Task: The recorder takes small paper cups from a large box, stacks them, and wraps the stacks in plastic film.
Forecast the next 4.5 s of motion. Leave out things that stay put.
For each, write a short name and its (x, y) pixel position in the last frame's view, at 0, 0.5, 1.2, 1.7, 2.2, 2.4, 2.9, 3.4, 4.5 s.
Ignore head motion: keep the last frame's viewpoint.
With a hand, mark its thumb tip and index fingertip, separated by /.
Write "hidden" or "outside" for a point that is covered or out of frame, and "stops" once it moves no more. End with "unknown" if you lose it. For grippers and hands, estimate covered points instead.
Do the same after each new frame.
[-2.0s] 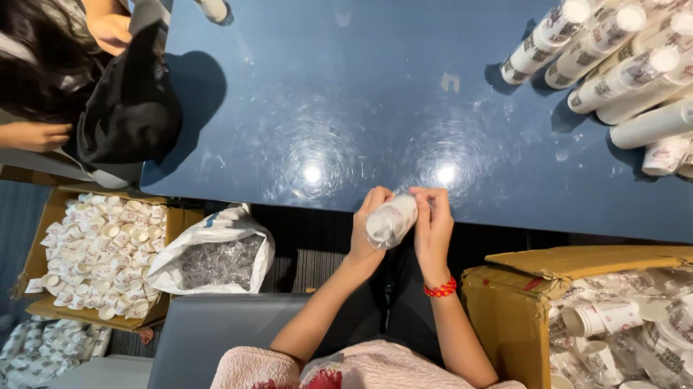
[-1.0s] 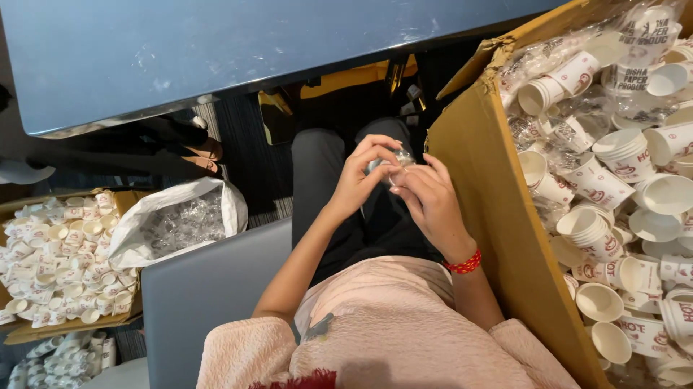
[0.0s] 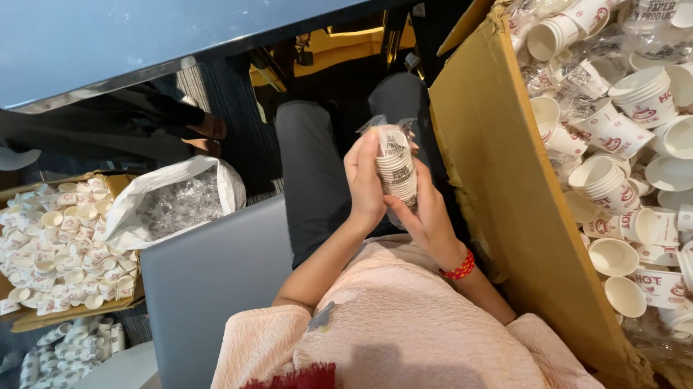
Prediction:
plastic-wrapped stack of paper cups: (394, 164) (420, 167) (416, 149) (432, 162) outside outside outside outside outside
left hand: (376, 137)/(393, 136) (387, 165)/(389, 155) (383, 141)/(381, 129) (411, 187)/(422, 148) outside outside outside outside (662, 145)/outside
right hand: (387, 198)/(406, 154) (403, 190)/(425, 153) (398, 181)/(437, 146) (425, 193)/(437, 161) (424, 169)/(445, 131) (430, 166)/(451, 130) (631, 233)/(680, 221) (570, 205)/(598, 201) (690, 166)/outside

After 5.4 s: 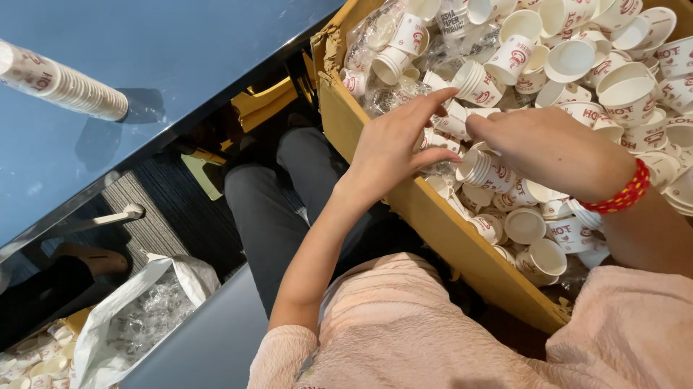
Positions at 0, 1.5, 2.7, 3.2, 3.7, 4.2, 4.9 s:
short stack of paper cups: (486, 171) (492, 154) (448, 51) hidden hidden hidden hidden
small white paper cup: hidden hidden hidden hidden (534, 32) (503, 19) hidden
left hand: (461, 164)/(453, 87) (465, 159)/(451, 91) (439, 124)/(405, 50) (444, 132)/(437, 57) (432, 140)/(438, 60) (434, 141)/(437, 55) (438, 144)/(426, 48)
right hand: (494, 153)/(481, 132) (507, 164)/(485, 136) (474, 65)/(485, 49) (468, 85)/(470, 54) (488, 74)/(512, 29) (476, 51)/(476, 15) (453, 81)/(442, 64)

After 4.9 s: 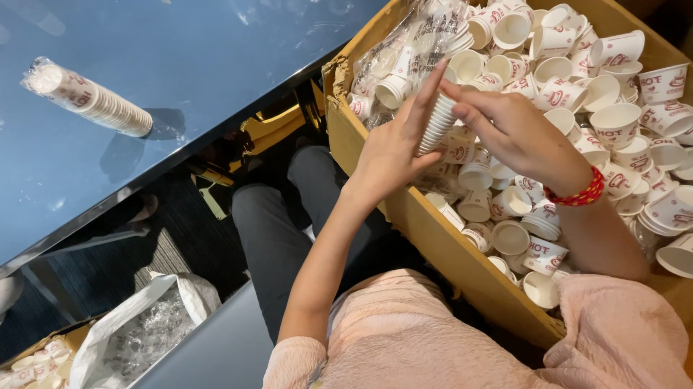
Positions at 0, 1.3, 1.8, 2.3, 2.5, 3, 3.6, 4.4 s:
tall stack of paper cups: (439, 119) (444, 113) (445, 111) (443, 114) (455, 98) (461, 94) (227, 177) (111, 114)
short stack of paper cups: hidden (506, 29) (488, 52) (481, 50) (474, 65) hidden hidden hidden
left hand: (443, 158)/(434, 70) (438, 156)/(435, 71) (437, 153)/(438, 69) (438, 156)/(432, 72) (439, 155)/(423, 71) (439, 151)/(428, 104) (217, 206)/(161, 172) (125, 117)/(73, 112)
right hand: (458, 100)/(447, 85) (485, 83)/(466, 60) (494, 72)/(497, 66) (499, 55)/(494, 64) (482, 77)/(488, 79) (498, 106)/(496, 90) (270, 166)/(243, 136) (142, 148)/(134, 127)

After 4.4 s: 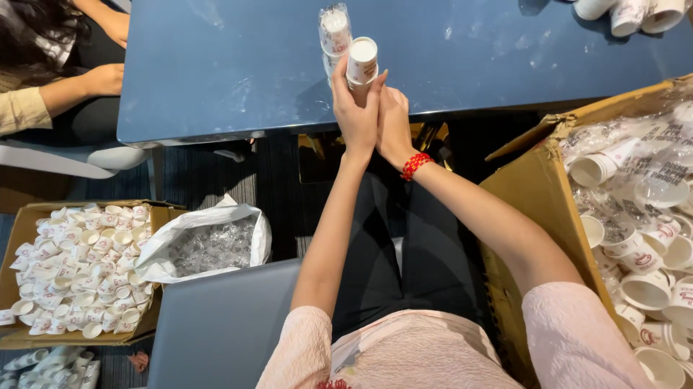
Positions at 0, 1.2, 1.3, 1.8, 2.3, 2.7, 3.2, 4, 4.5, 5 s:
tall stack of paper cups: (362, 69) (354, 62) (353, 64) (345, 71) (372, 76) (372, 76) (372, 76) (372, 76) (372, 76) (380, 84)
clear printed plastic sleeve: hidden hidden hidden hidden (663, 195) (663, 195) outside (449, 246) (419, 173) (357, 197)
few nested paper cups: hidden hidden hidden (395, 7) (443, 136) outside hidden hidden hidden hidden
left hand: (378, 80)/(349, 55) (389, 76)/(316, 17) (382, 72)/(318, 16) (380, 72)/(297, 25) (430, 169)/(416, 123) (531, 218)/(541, 174) outside (424, 200)/(423, 199) (368, 173)/(375, 155) (341, 173)/(336, 164)
right hand: (359, 107)/(365, 87) (339, 74)/(352, 29) (339, 74)/(351, 32) (379, 27)/outside (439, 141)/(454, 100) outside outside (480, 194)/(464, 167) (389, 160)/(381, 162) (365, 115)/(390, 80)

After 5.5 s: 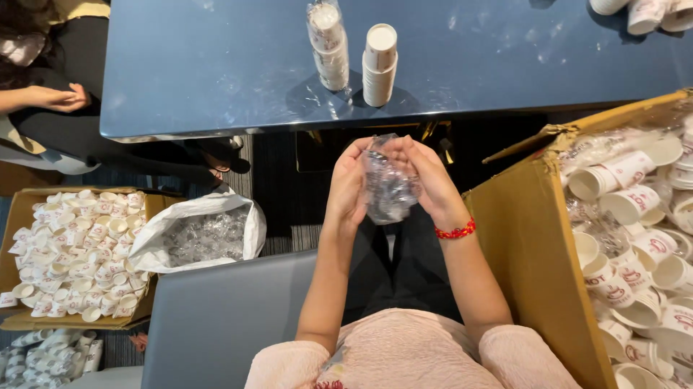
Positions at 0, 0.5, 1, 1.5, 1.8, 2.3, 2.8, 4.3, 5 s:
tall stack of paper cups: (379, 65) (379, 65) (379, 65) (398, 73) (426, 92) (415, 199) (414, 169) (403, 191) (387, 221)
clear printed plastic sleeve: (388, 182) (408, 43) (406, 41) (399, 66) (430, 92) (414, 201) (415, 166) (400, 186) (386, 219)
left hand: (372, 150)/(378, 144) (368, 58)/(376, 55) (374, 66)/(374, 66) (373, 101)/(368, 97) (380, 101)/(378, 102) (400, 141)/(401, 141) (400, 164)/(380, 124) (395, 178)/(390, 170) (370, 215)/(374, 200)
right hand: (407, 139)/(386, 149) (416, 48)/(409, 51) (411, 55)/(406, 49) (407, 93)/(406, 84) (412, 111)/(409, 98) (433, 136)/(431, 141) (420, 159)/(426, 156) (395, 214)/(411, 183) (377, 245)/(385, 200)

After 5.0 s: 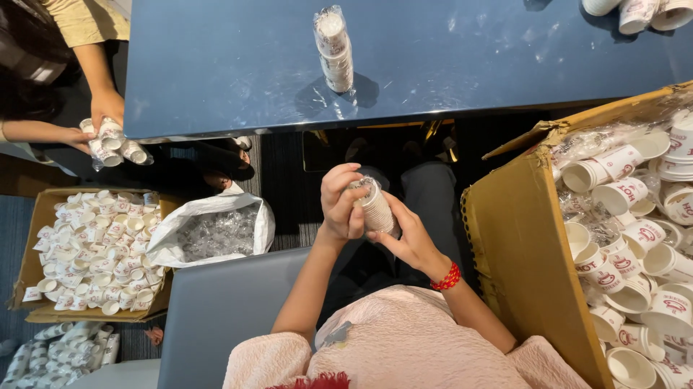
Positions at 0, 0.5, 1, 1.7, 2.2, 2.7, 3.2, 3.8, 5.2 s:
plastic-wrapped stack of paper cups: (335, 50) (335, 50) (335, 50) (335, 50) (341, 29) (335, 18) outside stops
tall stack of paper cups: (374, 207) (388, 194) (414, 173) (392, 68) (377, 33) (371, 5) outside stops
clear printed plastic sleeve: (374, 206) (387, 195) (414, 172) (391, 66) (377, 32) (371, 4) outside stops
left hand: (359, 204)/(362, 190) (371, 171)/(377, 163) (389, 143)/(392, 140) (353, 97)/(291, 73) (347, 75)/(331, 40) (342, 69)/(328, 34) (350, 63)/(320, 21) (356, 68)/(330, 32) (552, 253)/(554, 209)
right hand: (368, 236)/(375, 191) (385, 219)/(396, 182) (406, 199)/(430, 167) (387, 94)/(413, 54) (358, 63)/(387, 29) (364, 42)/(382, 8) (365, 64)/(393, 26) (509, 27)/outside outside

